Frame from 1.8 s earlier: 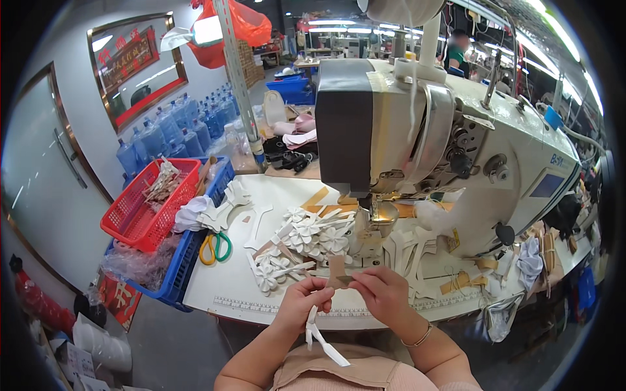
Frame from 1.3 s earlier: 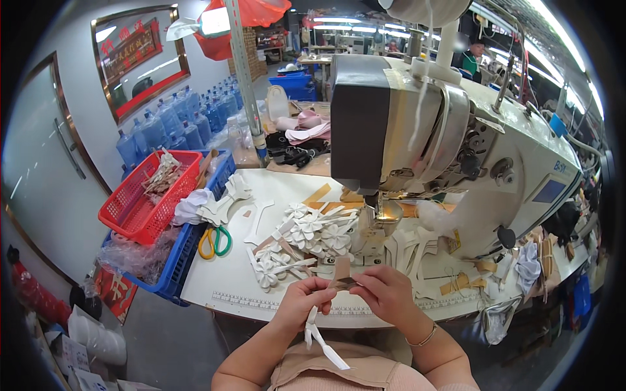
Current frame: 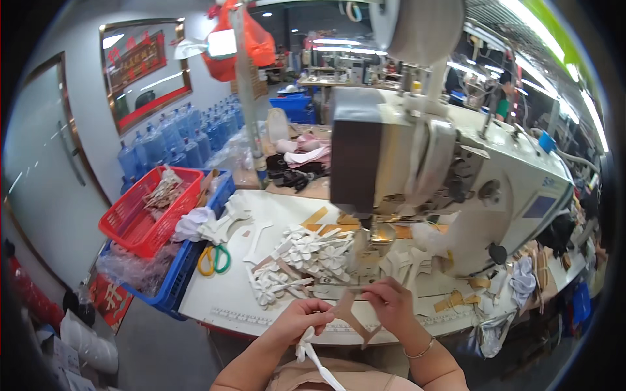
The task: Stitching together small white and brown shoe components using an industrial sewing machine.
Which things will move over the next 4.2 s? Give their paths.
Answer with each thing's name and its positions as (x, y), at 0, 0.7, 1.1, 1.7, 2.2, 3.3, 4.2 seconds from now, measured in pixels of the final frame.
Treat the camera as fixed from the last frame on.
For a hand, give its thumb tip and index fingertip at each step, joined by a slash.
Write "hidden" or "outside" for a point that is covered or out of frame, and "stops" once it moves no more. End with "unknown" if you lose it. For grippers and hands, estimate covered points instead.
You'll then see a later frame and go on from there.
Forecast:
metal thread snips: (362, 290) (445, 303) (414, 300) (446, 315) (469, 309) (434, 296) (411, 306)
stitched white and brown upper with flower: (337, 315) (213, 275) (207, 284) stops
white forked shoe piece with brown backing: (256, 241) (256, 241) (255, 236) (242, 197) (416, 279) stops
left hand: (331, 317)/(335, 313) (216, 279)/(218, 273) (254, 249)/(252, 242) (244, 200)/(247, 197) (393, 303)/(387, 284) (360, 344)/(369, 340) (252, 279)/(251, 277)
right hand: (365, 295)/(368, 290) (439, 302)/(441, 303) (402, 303)/(411, 296) (442, 303)/(441, 305) (466, 298)/(464, 293) (425, 295)/(429, 294) (398, 314)/(408, 300)

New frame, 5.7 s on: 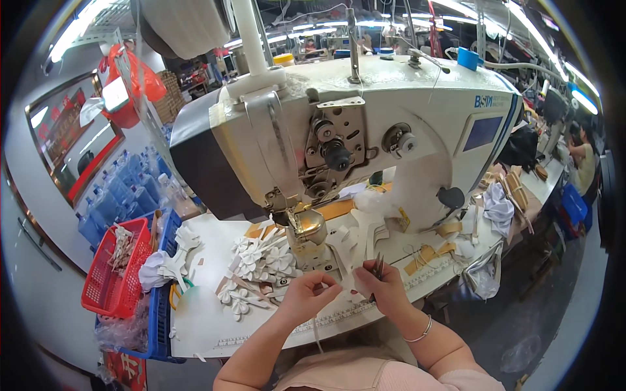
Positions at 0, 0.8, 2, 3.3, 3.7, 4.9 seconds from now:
metal thread snips: (378, 272) (368, 281) (329, 228) (327, 238) stops
white forked shoe piece with brown backing: (362, 246) (355, 253) (320, 234) (312, 231) (320, 256) (306, 239)
white flower strap: (317, 308) (312, 315) (283, 270) (283, 269) (293, 251) (316, 272)
left hand: (338, 290)/(334, 289) (335, 293)/(329, 292) (292, 227)/(294, 220) (292, 230)/(294, 221) (302, 254)/(305, 238) (298, 248)/(305, 238)
right hand: (359, 270)/(357, 270) (344, 292)/(347, 287) (321, 226)/(321, 218) (317, 234)/(311, 224) (318, 232)/(312, 225) (323, 232)/(315, 225)

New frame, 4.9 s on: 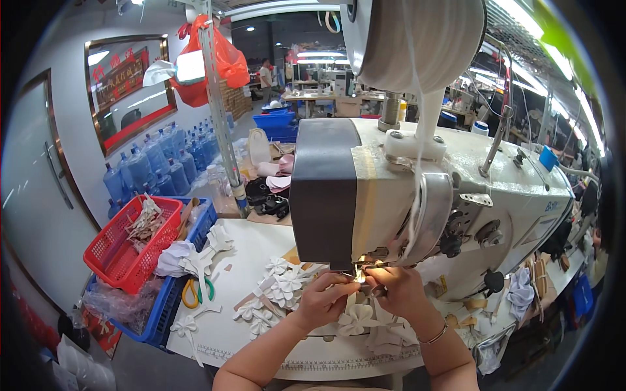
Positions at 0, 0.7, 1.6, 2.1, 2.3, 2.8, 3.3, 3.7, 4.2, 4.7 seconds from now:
metal thread snips: (378, 290) hidden hidden hidden hidden hidden hidden hidden hidden (372, 317)
white forked shoe piece with brown backing: (356, 285) (332, 307) (335, 301) (351, 287) (349, 284) (361, 283) (359, 274) (359, 274) (363, 272) (313, 276)
white flower strap: (356, 319) (353, 277) (315, 304) (326, 311) (325, 309) (329, 285) hidden hidden hidden (316, 308)
left hand: (344, 291)/(357, 285) (344, 277)/(346, 271) (340, 271)/(343, 263) (344, 283)/(342, 280) (341, 278)/(340, 272) (339, 275)/(336, 263) (336, 279)/(343, 276) (337, 278)/(344, 274) (338, 275)/(342, 273) (300, 297)/(307, 291)
right hand: (374, 283)/(369, 274) (381, 285)/(368, 275) (379, 292)/(370, 279) (376, 304)/(369, 288) (375, 299)/(367, 287) (383, 279)/(377, 274) (373, 291)/(368, 280) (375, 289)/(367, 279) (397, 286)/(397, 273) (369, 320)/(369, 308)

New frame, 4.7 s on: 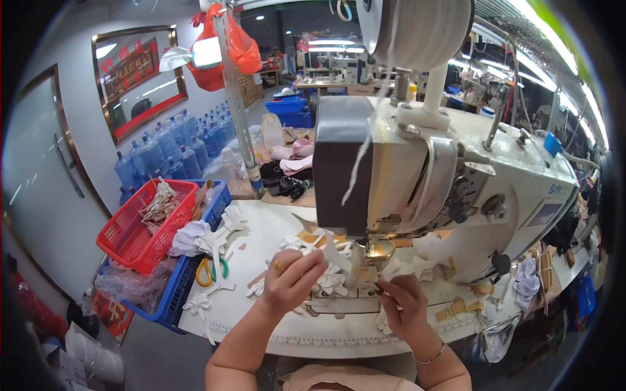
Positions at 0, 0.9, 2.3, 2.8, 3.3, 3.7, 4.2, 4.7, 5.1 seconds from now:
metal thread snips: (384, 291) (325, 314) (347, 295) (376, 311) (427, 306) hidden hidden hidden hidden
white forked shoe piece with brown backing: (328, 249) (300, 306) (328, 321) (243, 309) (218, 282) hidden hidden hidden hidden
white flower strap: (330, 281) (289, 345) (297, 355) (223, 353) hidden hidden hidden hidden hidden
left hand: (315, 270)/(322, 263) (295, 309)/(301, 302) (305, 315)/(311, 310) (220, 310)/(222, 301) (220, 303)/(218, 291) (264, 310)/(262, 295) (296, 326)/(298, 314) stops
right hand: (381, 295)/(381, 282) (329, 322)/(329, 312) (350, 295)/(348, 290) (375, 299)/(370, 300) (426, 302)/(419, 294) (545, 250)/(554, 235) (541, 226)/(555, 208) (539, 234)/(553, 211) (522, 238)/(539, 210)

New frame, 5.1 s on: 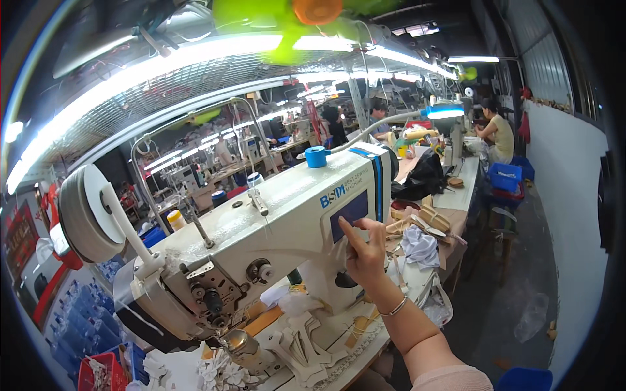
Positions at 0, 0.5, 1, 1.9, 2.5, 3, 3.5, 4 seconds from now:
metal thread snips: hidden hidden (325, 354) (320, 339) (320, 358) (308, 364) (304, 374) (302, 375)
white forked shoe piece with brown backing: hidden hidden (305, 340) (308, 323) (309, 338) (297, 346) (289, 355) (287, 357)
left hand: outside outside outside outside/(194, 382) outside outside (282, 390)/outside outside
right hand: (353, 247)/(343, 219) (362, 284)/(354, 270) (315, 360)/(332, 356) (311, 352)/(315, 347) (308, 360)/(303, 363) (299, 372)/(297, 375) (292, 382)/(297, 386) (292, 385)/(296, 388)

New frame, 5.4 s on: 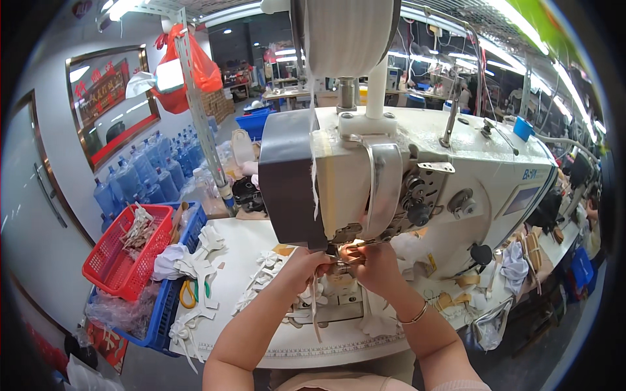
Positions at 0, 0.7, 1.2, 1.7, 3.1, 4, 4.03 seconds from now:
metal thread snips: (354, 258) hidden hidden (370, 263) hidden hidden hidden
white forked shoe piece with brown backing: (350, 253) (345, 255) (344, 256) (355, 277) (320, 293) (330, 290) (335, 290)
white flower strap: (315, 296) (312, 294) (312, 293) (323, 276) hidden (312, 290) (313, 291)
left hand: (331, 256)/(330, 260) (330, 257)/(330, 255) (330, 252)/(329, 252) (331, 277)/(340, 269) (332, 268)/(323, 255) (325, 251)/(326, 241) (326, 254)/(326, 246)
right hand: (354, 255)/(354, 253) (352, 268)/(350, 255) (349, 267)/(348, 256) (355, 261)/(353, 252) (367, 265)/(356, 257) stops

